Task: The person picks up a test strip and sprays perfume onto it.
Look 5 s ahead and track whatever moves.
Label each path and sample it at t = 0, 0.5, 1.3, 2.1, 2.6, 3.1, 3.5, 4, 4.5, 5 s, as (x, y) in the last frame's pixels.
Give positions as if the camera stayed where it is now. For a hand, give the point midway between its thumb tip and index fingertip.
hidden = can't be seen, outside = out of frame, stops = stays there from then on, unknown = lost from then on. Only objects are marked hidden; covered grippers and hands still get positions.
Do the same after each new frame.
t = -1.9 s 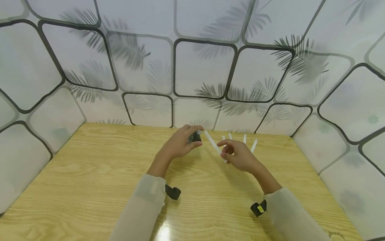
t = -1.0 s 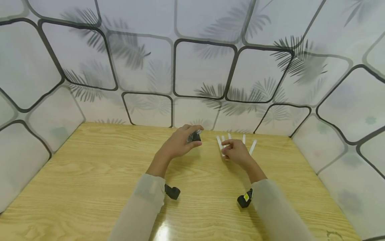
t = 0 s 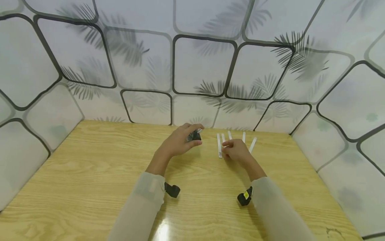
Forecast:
white paper test strip: (253, 145) (253, 145) hidden (253, 146) (255, 146) (256, 147) (254, 146) (257, 143) (253, 140) (235, 141)
right hand: (222, 147) (233, 144) (245, 148) (255, 151) (259, 153) (261, 153) (259, 155) (260, 151) (254, 148) (238, 152)

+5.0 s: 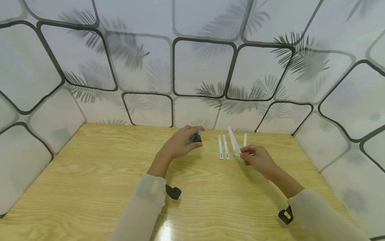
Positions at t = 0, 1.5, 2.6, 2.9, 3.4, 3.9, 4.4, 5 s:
white paper test strip: (235, 143) (210, 147) (210, 147) (210, 146) (211, 144) (211, 142) (213, 142) (216, 144)
right hand: (239, 153) (216, 158) (216, 159) (216, 159) (216, 153) (214, 147) (214, 144) (217, 149)

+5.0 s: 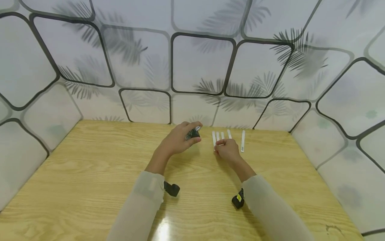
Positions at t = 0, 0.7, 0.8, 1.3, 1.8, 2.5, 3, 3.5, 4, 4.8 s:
right hand: (215, 146) (213, 148) (214, 147) (217, 145) (232, 140) (240, 143) (245, 144) (248, 145) (248, 143) (246, 142)

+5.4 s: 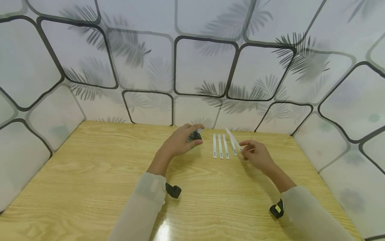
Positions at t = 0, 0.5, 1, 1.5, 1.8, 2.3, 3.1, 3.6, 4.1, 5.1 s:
small dark perfume bottle: (196, 136) (196, 136) (195, 136) (195, 137) (195, 137) (194, 137) (194, 136) (193, 136) (193, 135) (186, 133)
white paper test strip: (234, 141) (225, 142) (216, 141) (213, 142) (212, 143) (211, 143) (210, 143) (210, 142) (210, 142) (213, 138)
left hand: (204, 135) (204, 135) (203, 135) (203, 136) (203, 136) (202, 136) (202, 135) (201, 135) (202, 134) (192, 132)
right hand: (240, 148) (232, 151) (223, 150) (219, 151) (217, 152) (217, 152) (216, 152) (216, 152) (217, 151) (216, 146)

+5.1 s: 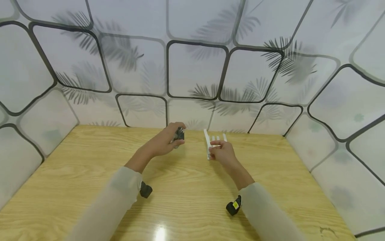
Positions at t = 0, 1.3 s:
small dark perfume bottle: (179, 135) (172, 146)
white paper test strip: (207, 139) (203, 146)
left hand: (185, 134) (175, 144)
right hand: (209, 147) (203, 153)

